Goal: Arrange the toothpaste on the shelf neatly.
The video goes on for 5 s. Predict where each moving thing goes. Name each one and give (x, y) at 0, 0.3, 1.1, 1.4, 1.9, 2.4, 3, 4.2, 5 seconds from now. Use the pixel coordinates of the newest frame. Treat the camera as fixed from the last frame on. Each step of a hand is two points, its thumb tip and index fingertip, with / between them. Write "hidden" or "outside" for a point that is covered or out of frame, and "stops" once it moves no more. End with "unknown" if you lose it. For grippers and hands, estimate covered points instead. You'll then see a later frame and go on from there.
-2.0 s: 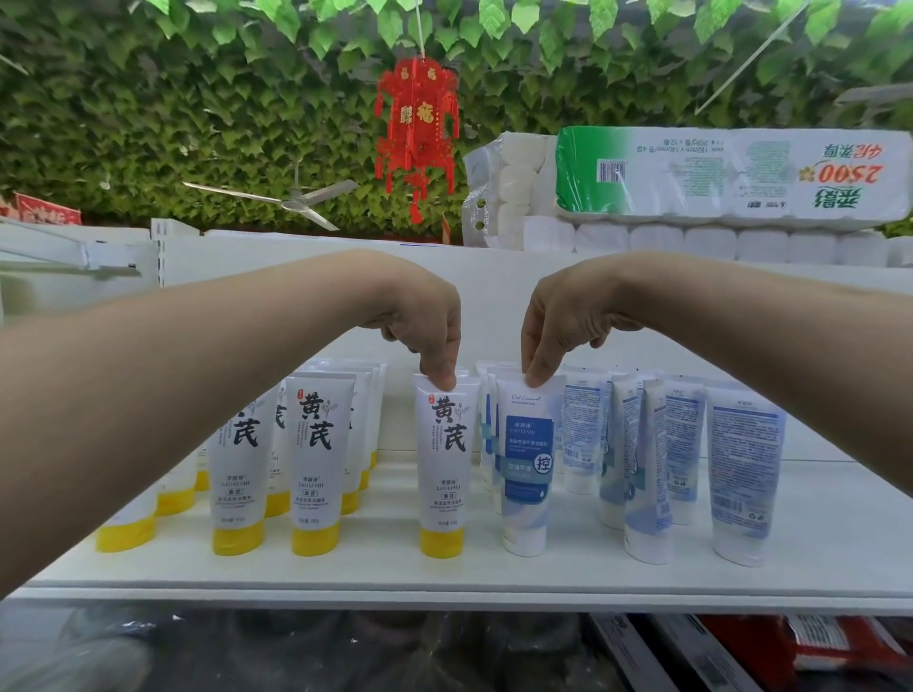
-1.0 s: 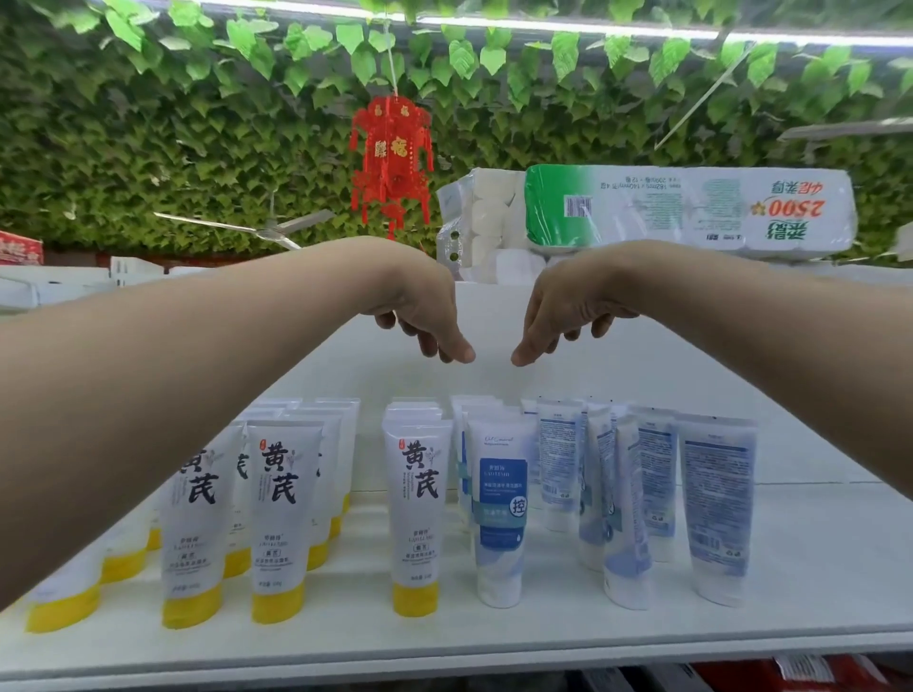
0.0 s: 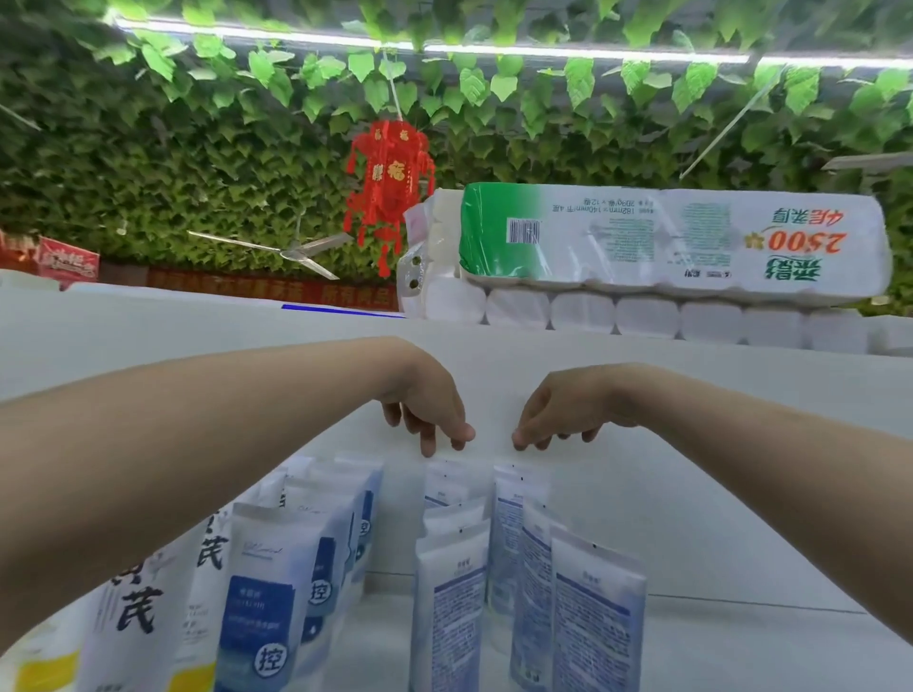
left hand: (473, 432)/(456, 446) (475, 440)/(454, 460) (476, 434)/(457, 467) (473, 434)/(446, 450) (454, 470)/(439, 446) (455, 469)/(447, 454) (454, 465)/(449, 457) (455, 466)/(447, 453) (458, 466)/(452, 450)
right hand: (512, 437)/(518, 444) (498, 442)/(503, 461) (495, 443)/(514, 468) (523, 461)/(511, 458) (513, 469)/(507, 459) (509, 467)/(508, 458) stops

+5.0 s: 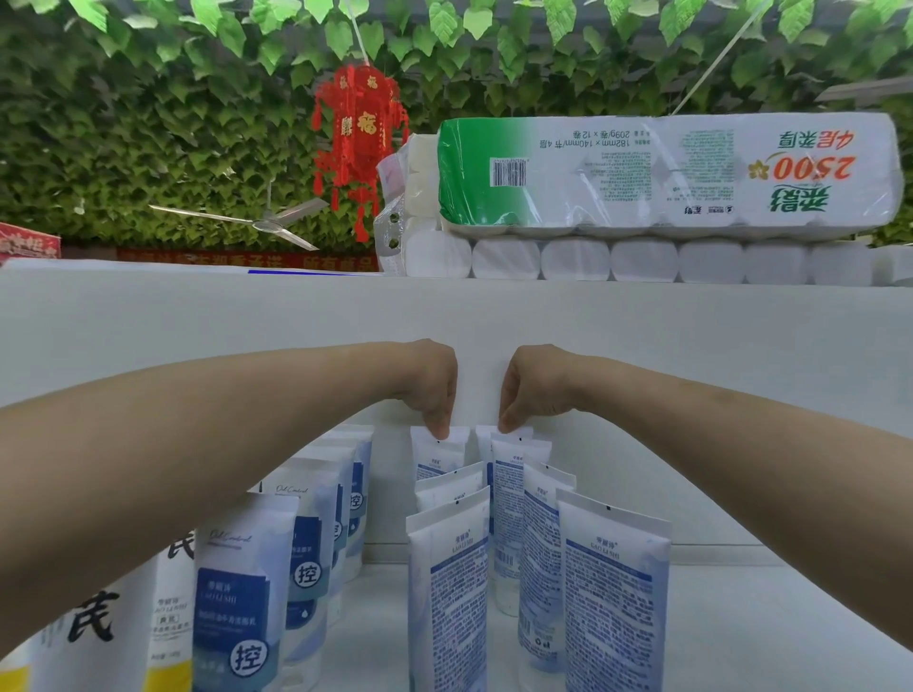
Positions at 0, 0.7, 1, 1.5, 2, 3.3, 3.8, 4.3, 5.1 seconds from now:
blue and white tube: (439, 478) (439, 478) (439, 478) (439, 478) (437, 476) (430, 493) (431, 493) (431, 489) hidden
left hand: (452, 431)/(445, 415) (446, 434)/(438, 416) (451, 437)/(437, 416) (458, 428)/(410, 436) (456, 446)/(432, 423) (440, 455)/(434, 444) (447, 454)/(438, 444) (456, 439)/(457, 421) (431, 469)/(471, 469)
right hand: (500, 428)/(503, 415) (500, 429)/(502, 415) (496, 430)/(502, 416) (492, 419)/(517, 422) (498, 441)/(528, 438) (510, 451)/(522, 435) (512, 449)/(516, 438) (518, 434)/(510, 426) (569, 473)/(538, 466)

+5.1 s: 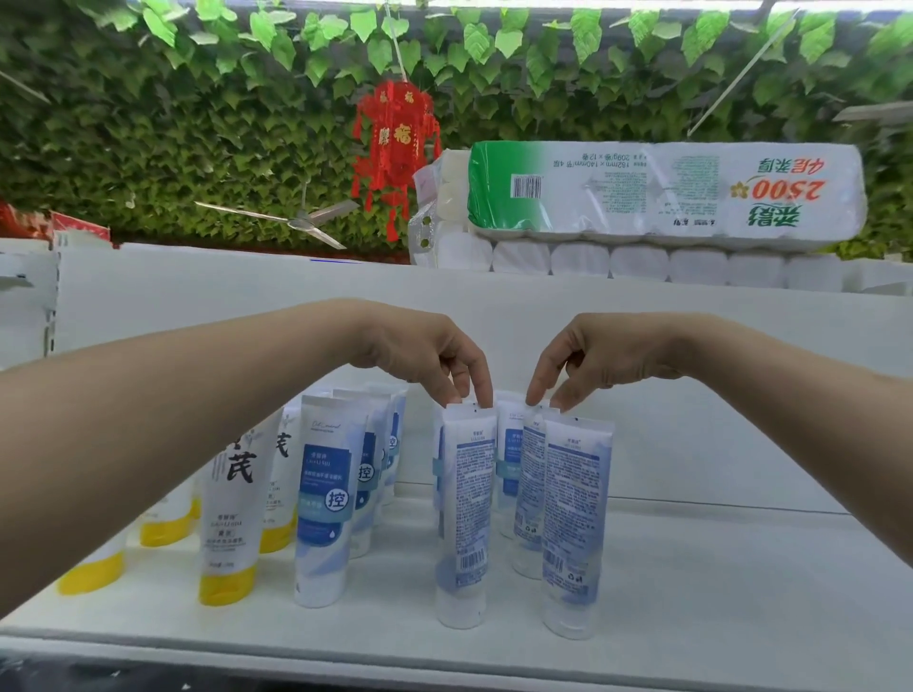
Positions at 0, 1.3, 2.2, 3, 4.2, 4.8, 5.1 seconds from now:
left hand: (455, 401)/(484, 403) (461, 406)/(452, 408) (472, 406)/(460, 404) (476, 407)/(467, 402) (514, 364)/(493, 417) (477, 415)/(465, 415) (457, 412)/(440, 415)
right hand: (554, 409)/(532, 404) (534, 409)/(543, 409) (536, 406)/(543, 408) (532, 405)/(538, 406) (556, 388)/(559, 419) (551, 424)/(555, 423) (553, 424)/(560, 423)

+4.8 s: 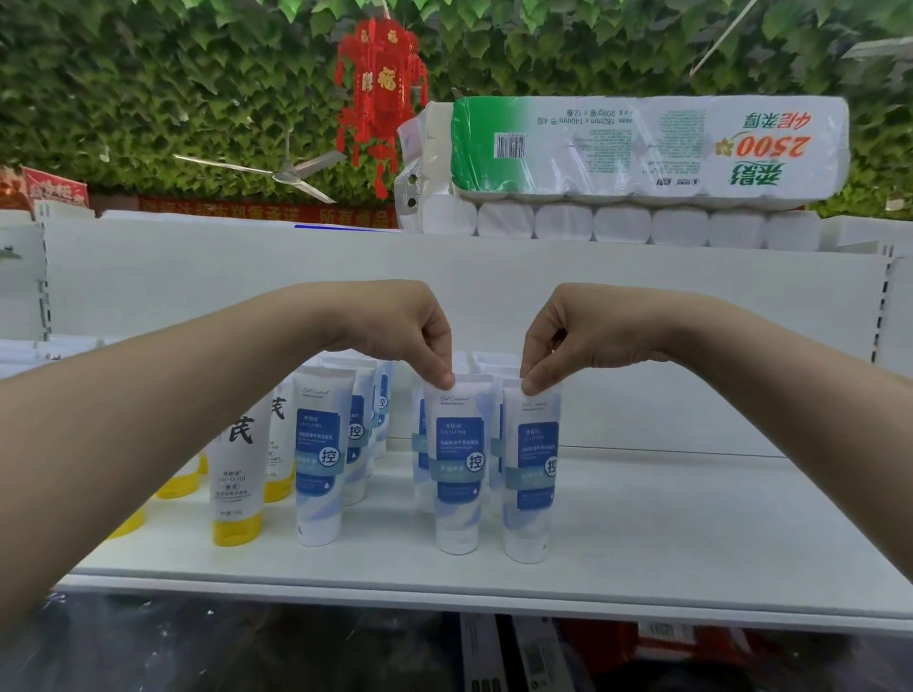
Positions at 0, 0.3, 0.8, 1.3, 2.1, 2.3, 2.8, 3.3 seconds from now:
blue and white tube: (459, 462) (431, 465) (427, 464) (422, 467) (416, 466) (416, 466) (418, 464) (424, 467)
left hand: (454, 381)/(443, 380) (435, 378)/(421, 381) (430, 379)/(412, 383) (425, 382)/(407, 382) (433, 385)/(419, 383) stops

